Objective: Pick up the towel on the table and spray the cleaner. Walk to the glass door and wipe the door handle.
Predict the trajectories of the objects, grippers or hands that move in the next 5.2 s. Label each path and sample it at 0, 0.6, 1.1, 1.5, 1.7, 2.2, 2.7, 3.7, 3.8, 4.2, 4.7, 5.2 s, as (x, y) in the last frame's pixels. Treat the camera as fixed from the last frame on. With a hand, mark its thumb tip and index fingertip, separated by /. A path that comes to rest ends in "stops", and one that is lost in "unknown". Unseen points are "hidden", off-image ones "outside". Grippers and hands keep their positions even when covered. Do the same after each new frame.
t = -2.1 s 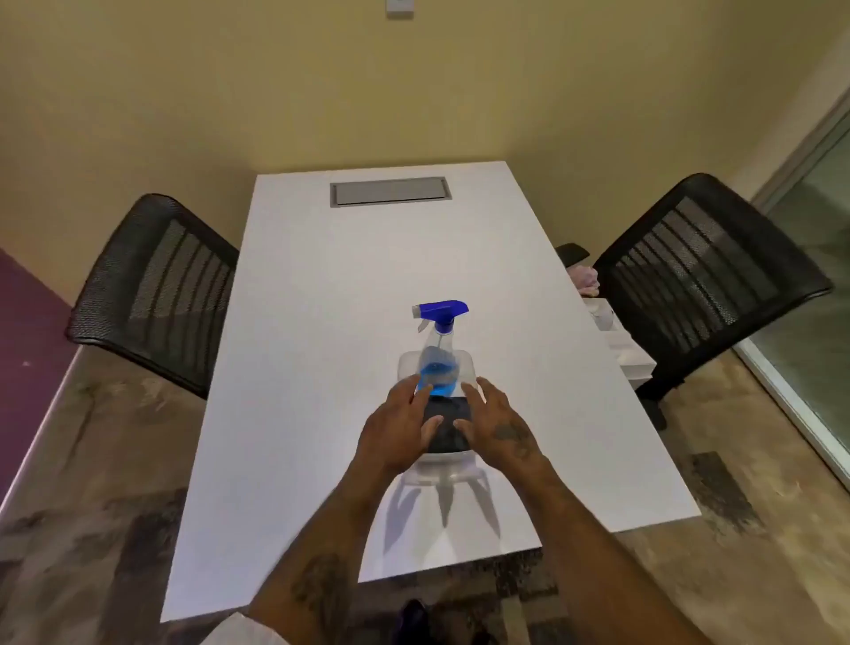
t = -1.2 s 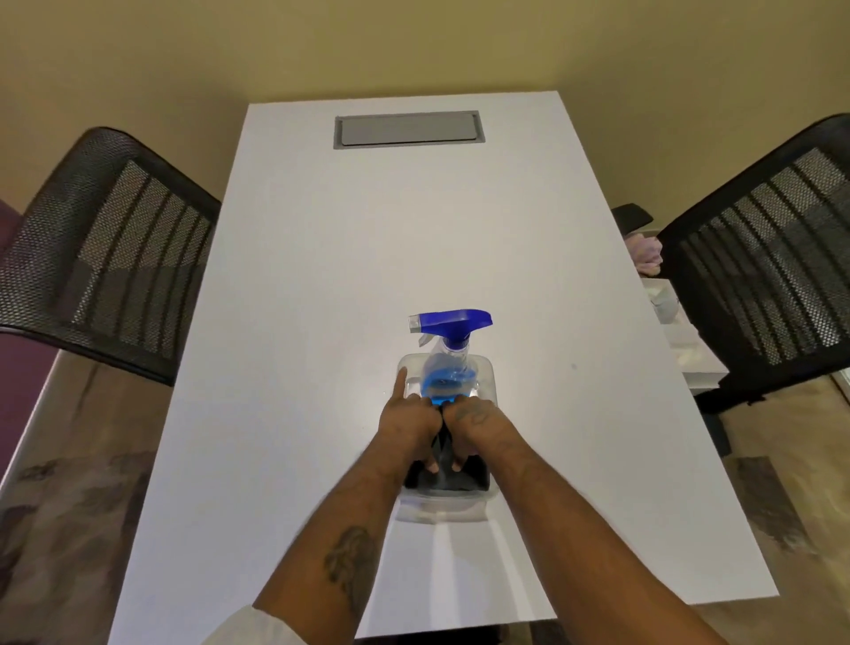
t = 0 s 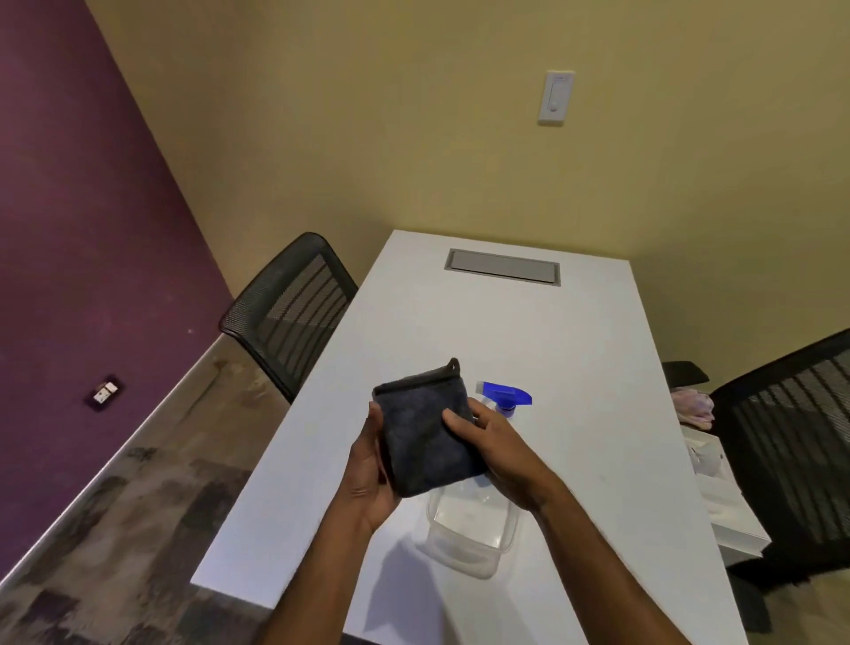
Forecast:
dark gray folded towel: (428, 432) (389, 397) (372, 374) (376, 357) (381, 354) (381, 357) (380, 360) (382, 387) (380, 389) (368, 387) (359, 386) (256, 432)
blue cleaner spray bottle: (498, 415) (498, 415) (488, 412) (476, 453) (460, 474) (462, 498) (463, 514) (491, 421) (487, 423) (479, 420) (476, 433) (476, 433)
left hand: (393, 407)/(431, 407) (354, 361)/(383, 366) (341, 338)/(365, 346) (341, 321)/(369, 330) (347, 320)/(370, 326) (349, 322)/(370, 326) (347, 326)/(368, 331) (343, 350)/(372, 355) (342, 353)/(369, 356) (333, 353)/(361, 358) (323, 350)/(349, 356) (214, 391)/(259, 390)
right hand: (440, 411)/(435, 405) (496, 417)/(529, 395) (474, 388)/(484, 368) (433, 373)/(441, 378) (419, 392)/(426, 404) (415, 405)/(433, 433) (423, 420)/(436, 452) (486, 384)/(492, 372) (485, 386)/(490, 375) (481, 391)/(484, 380) (492, 365)/(498, 348) (255, 392)/(255, 353)

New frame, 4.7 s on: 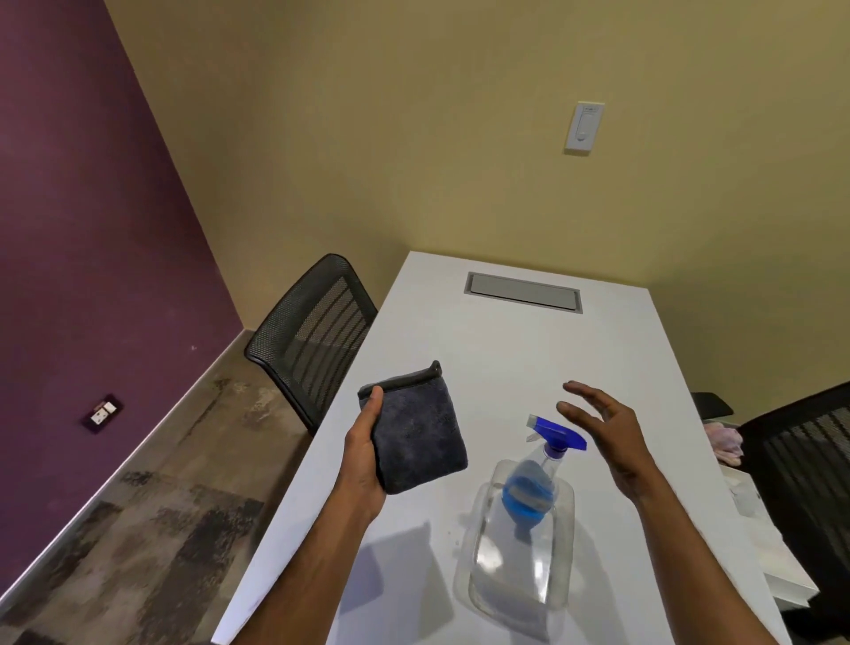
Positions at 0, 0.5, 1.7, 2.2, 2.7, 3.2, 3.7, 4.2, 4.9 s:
dark gray folded towel: (416, 430) (323, 489) hidden hidden hidden hidden hidden hidden hidden
left hand: (377, 389)/(403, 396) (281, 444)/(315, 436) unknown
right hand: (559, 409)/(561, 389) (329, 447)/(322, 400) unknown

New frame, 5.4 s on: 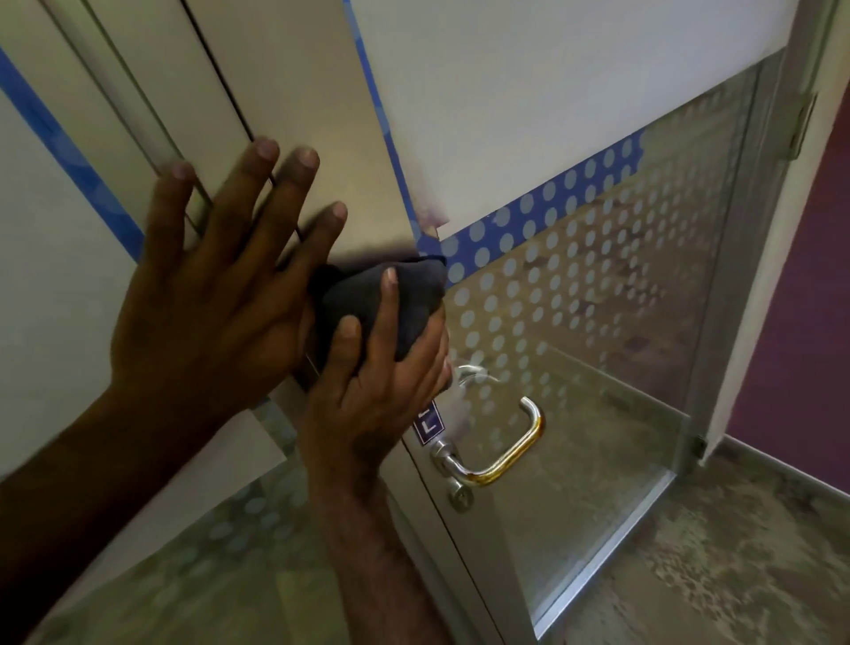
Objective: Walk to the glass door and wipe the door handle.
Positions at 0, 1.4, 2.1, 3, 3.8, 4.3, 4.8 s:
dark gray folded towel: (379, 309) (431, 519) (525, 455) outside outside outside (635, 457)
left hand: (308, 272)/(312, 190) (311, 258)/(309, 175) (367, 310)/(354, 233) (735, 633)/(624, 514) outside outside (479, 329)/(405, 253)
right hand: (352, 317)/(383, 273) (409, 522)/(451, 455) (512, 448)/(512, 370) outside outside outside (620, 482)/(631, 383)

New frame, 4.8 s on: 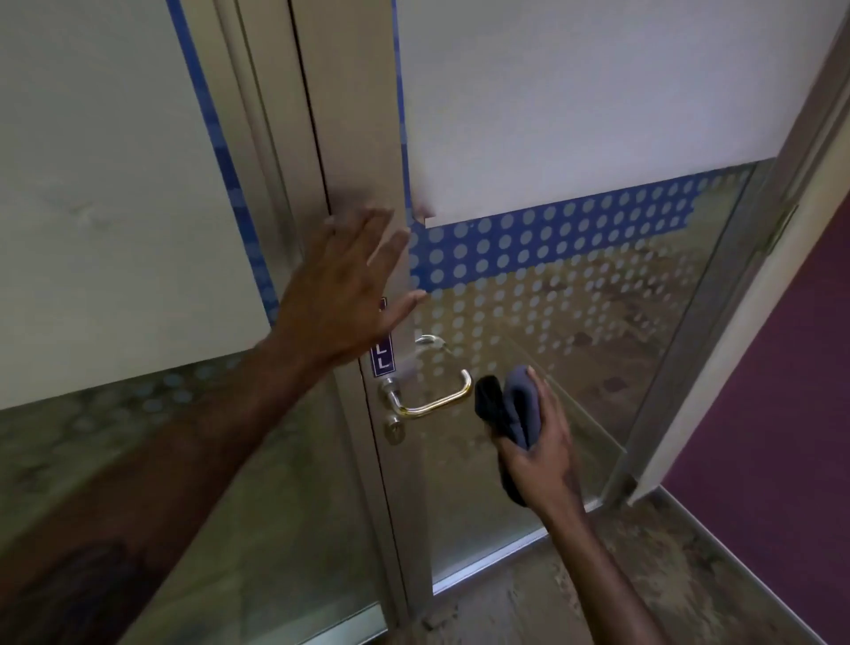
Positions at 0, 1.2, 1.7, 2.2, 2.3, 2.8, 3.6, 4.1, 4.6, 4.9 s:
dark gray folded towel: (511, 419) (450, 402) (410, 430) (367, 461) (399, 442) (403, 410) (455, 380) (400, 405) (345, 430) (395, 411)
left hand: (420, 289)/(392, 229) (403, 282)/(405, 213) unknown
right hand: (497, 434)/(526, 368) (445, 411)/(449, 382) unknown

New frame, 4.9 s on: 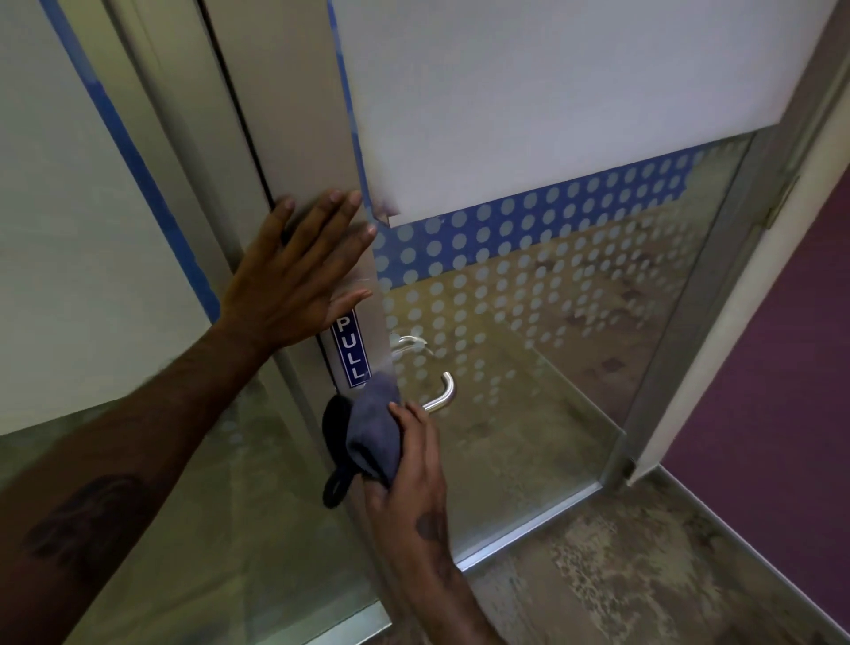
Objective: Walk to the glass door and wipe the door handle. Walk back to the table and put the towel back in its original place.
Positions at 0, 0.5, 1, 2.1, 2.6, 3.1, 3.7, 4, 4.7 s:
dark gray folded towel: (365, 432) (517, 485) outside hidden hidden hidden hidden hidden hidden
left hand: (363, 279)/(359, 208) (467, 428)/(504, 453) (730, 639)/outside unknown
right hand: (368, 480)/(386, 404) (529, 503)/(506, 462) outside unknown

